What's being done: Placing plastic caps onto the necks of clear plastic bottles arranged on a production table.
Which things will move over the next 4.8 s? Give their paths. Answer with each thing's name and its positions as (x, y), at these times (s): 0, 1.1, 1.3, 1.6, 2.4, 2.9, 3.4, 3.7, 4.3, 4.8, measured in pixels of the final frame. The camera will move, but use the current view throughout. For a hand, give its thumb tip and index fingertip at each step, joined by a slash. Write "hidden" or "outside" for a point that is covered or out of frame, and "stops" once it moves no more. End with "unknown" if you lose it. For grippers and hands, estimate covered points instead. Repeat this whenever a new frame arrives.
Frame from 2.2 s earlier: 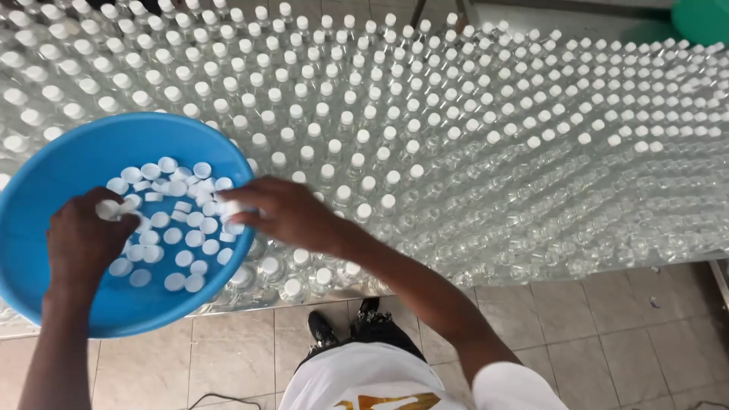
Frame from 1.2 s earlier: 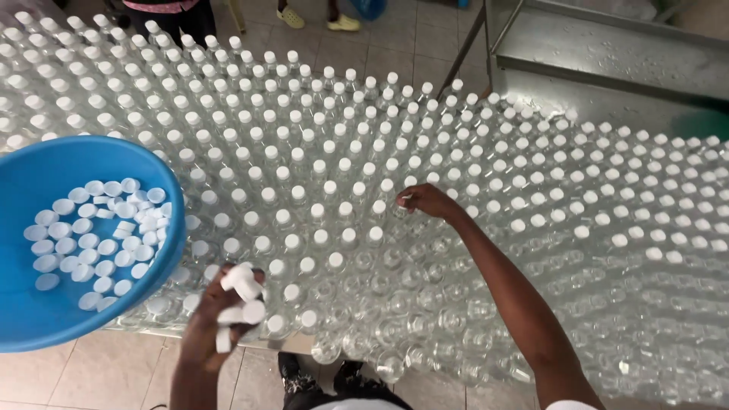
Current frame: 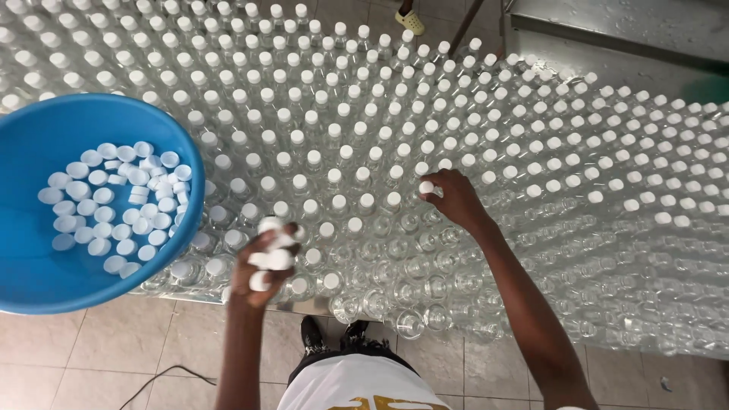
handful of white caps: (272, 253) (309, 245) (331, 258) (350, 271) (284, 267) (312, 260) (319, 270) (298, 268) (274, 277) (298, 271)
white bottle cap: hidden hidden hidden (366, 245) (382, 219) stops
white bottle cap: hidden hidden hidden hidden hidden hidden (325, 260) (349, 241) (340, 249) (339, 252)
left hand: (273, 228)/(290, 219) (316, 221)/(318, 220) (340, 235)/(341, 236) (361, 247)/(366, 245) (290, 238)/(287, 236) (319, 235)/(316, 231) (327, 244)/(325, 241) (305, 239)/(301, 234) (279, 250)/(275, 246) (303, 243)/(300, 239)
right hand: (421, 196)/(420, 180) (409, 189)/(408, 185) (371, 238)/(364, 211) (365, 259)/(353, 239) (377, 219)/(376, 215) (377, 218)/(374, 213) (332, 264)/(325, 242) (352, 246)/(347, 229) (337, 248)/(336, 245) (339, 247)/(338, 235)

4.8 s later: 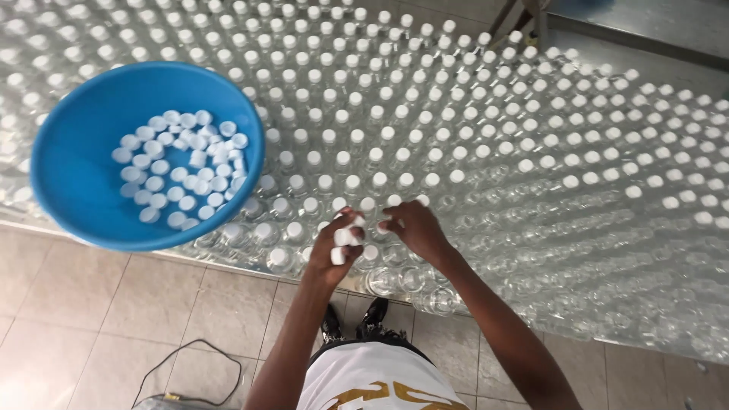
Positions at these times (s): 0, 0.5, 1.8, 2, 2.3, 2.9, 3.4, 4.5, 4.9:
handful of white caps: (345, 241) (358, 246) (377, 241) (382, 245) (381, 261) (360, 260) (361, 259) (382, 260) (355, 265)
white bottle cap: hidden hidden hidden hidden hidden (443, 221) (438, 223) (417, 224) (412, 225)
left hand: (351, 216)/(349, 211) (368, 214)/(370, 214) (380, 221)/(378, 218) (385, 225)/(382, 223) (383, 236)/(380, 236) (362, 241)/(359, 240) (361, 239)/(358, 238) (393, 237)/(401, 225) (361, 242)/(369, 227)
right hand: (381, 223)/(381, 213) (357, 270)/(353, 251) (441, 199)/(439, 198) (421, 220)/(420, 200) (381, 266)/(379, 252) (437, 218)/(436, 217) (434, 227)/(431, 223) (423, 237)/(411, 218) (413, 235)/(406, 219)

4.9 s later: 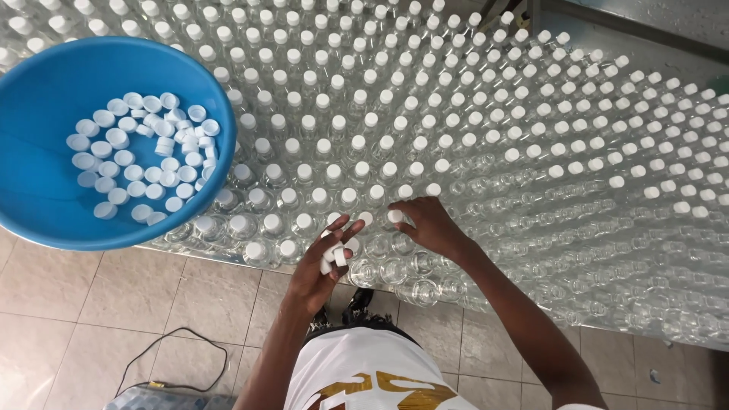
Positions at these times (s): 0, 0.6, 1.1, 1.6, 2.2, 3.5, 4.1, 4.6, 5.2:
handful of white caps: (335, 259) (339, 258) (353, 269) (326, 287) (295, 293) (330, 316) (322, 311) (341, 309) (330, 308)
white bottle cap: (395, 215) (394, 213) (389, 214) (396, 240) (384, 242) stops
white bottle cap: hidden hidden hidden hidden hidden (344, 306) (371, 271) stops
left hand: (341, 235)/(350, 219) (344, 236)/(354, 223) (352, 230)/(383, 243) (325, 249)/(355, 264) (295, 261)/(320, 264) (342, 298)/(360, 272) (333, 285)/(344, 276) (349, 286)/(358, 267) (331, 282)/(344, 283)
right hand: (396, 225)/(390, 209) (387, 218)/(386, 212) (386, 227)/(382, 209) (387, 251)/(382, 234) (380, 254)/(378, 233) (347, 317)/(342, 300) (372, 282)/(370, 261) (362, 270)/(361, 262) (333, 316)/(337, 299)

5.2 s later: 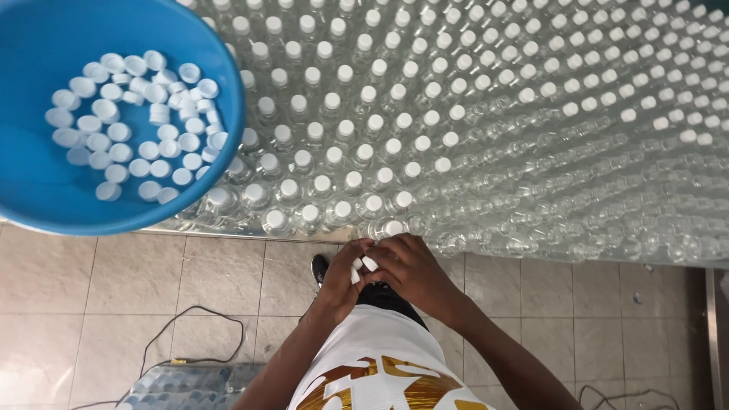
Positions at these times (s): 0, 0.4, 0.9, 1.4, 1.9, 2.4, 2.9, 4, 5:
handful of white caps: (360, 269) (366, 267) (379, 265) (306, 242) (352, 240) (365, 239) (374, 238) (359, 252) (422, 274)
white bottle cap: (370, 263) (378, 259) (407, 236) (434, 189) (429, 193) (429, 194) (429, 191) stops
left hand: (358, 244)/(370, 244) (366, 245)/(378, 239) (392, 240)/(401, 227) (297, 206)/(318, 217) (351, 211)/(363, 224) (367, 211)/(377, 223) (377, 214)/(387, 219) (366, 218)/(374, 218) (428, 273)/(426, 247)
right hand: (369, 276)/(370, 260) (378, 268)/(376, 249) (407, 247)/(403, 231) (430, 195)/(431, 183) (430, 200)/(420, 185) (434, 194)/(419, 184) (429, 189)/(420, 189) (418, 232)/(417, 215) (422, 222)/(417, 205)

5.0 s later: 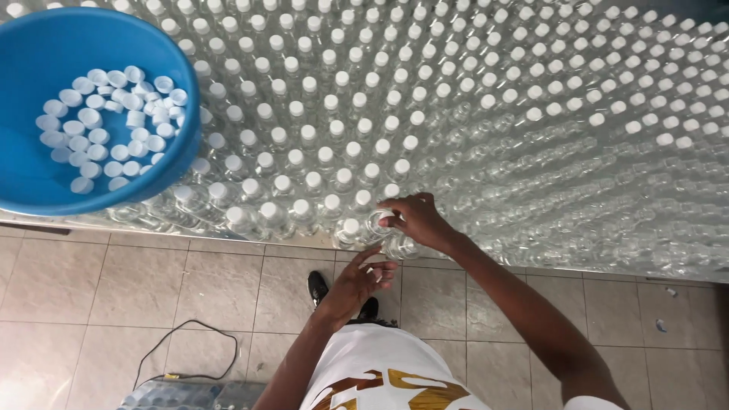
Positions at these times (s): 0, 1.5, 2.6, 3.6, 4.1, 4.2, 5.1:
handful of white caps: hidden hidden (119, 103) (49, 51) (94, 77) (77, 73) (109, 99)
left hand: (380, 271)/(383, 247) (412, 242)/(411, 234) (151, 84)/(86, 82) (16, 2)/(30, 11) (123, 90)/(122, 77) (107, 74)/(119, 61) (126, 81)/(133, 47)
right hand: (380, 223)/(377, 207) (417, 246)/(415, 240) (441, 264)/(439, 247) (406, 262)/(402, 243) (421, 274)/(418, 256) (419, 272)/(415, 255) (357, 232)/(356, 202)

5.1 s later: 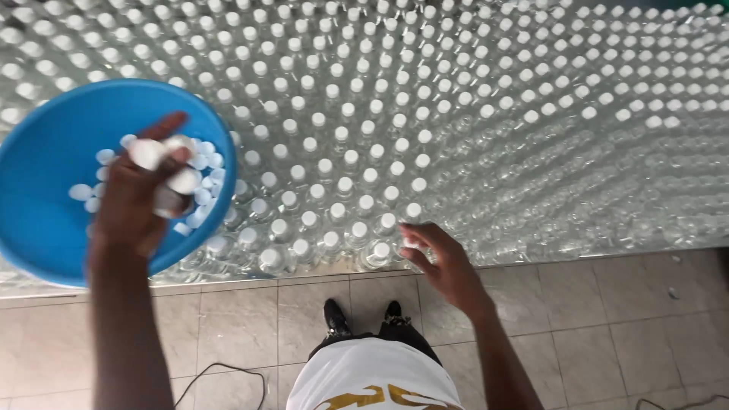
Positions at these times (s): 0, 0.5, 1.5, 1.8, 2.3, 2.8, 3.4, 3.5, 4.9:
handful of white caps: (166, 169) (401, 229) (377, 237) (379, 235) (388, 233) (407, 250) (405, 234) (407, 234) (445, 244)
white bottle cap: hidden (421, 218) (445, 223) (436, 224) (439, 226) (439, 226) (439, 226) (439, 226) hidden
white bottle cap: hidden hidden hidden hidden hidden (429, 228) (446, 200) (444, 200) (453, 188)
left hand: (183, 149)/(181, 116) (421, 216)/(416, 193) (384, 220)/(377, 204) (386, 218)/(383, 202) (397, 217)/(400, 200) (419, 237)/(423, 226) (413, 218)/(411, 203) (413, 217)/(411, 203) (462, 225)/(464, 217)
right hand: (403, 254)/(399, 225) (423, 230)/(410, 206) (443, 227)/(436, 219) (432, 230)/(430, 224) (434, 219)/(432, 204) (436, 234)/(420, 220) (443, 195)/(439, 198) (442, 198)/(437, 196) (456, 173)/(445, 185)

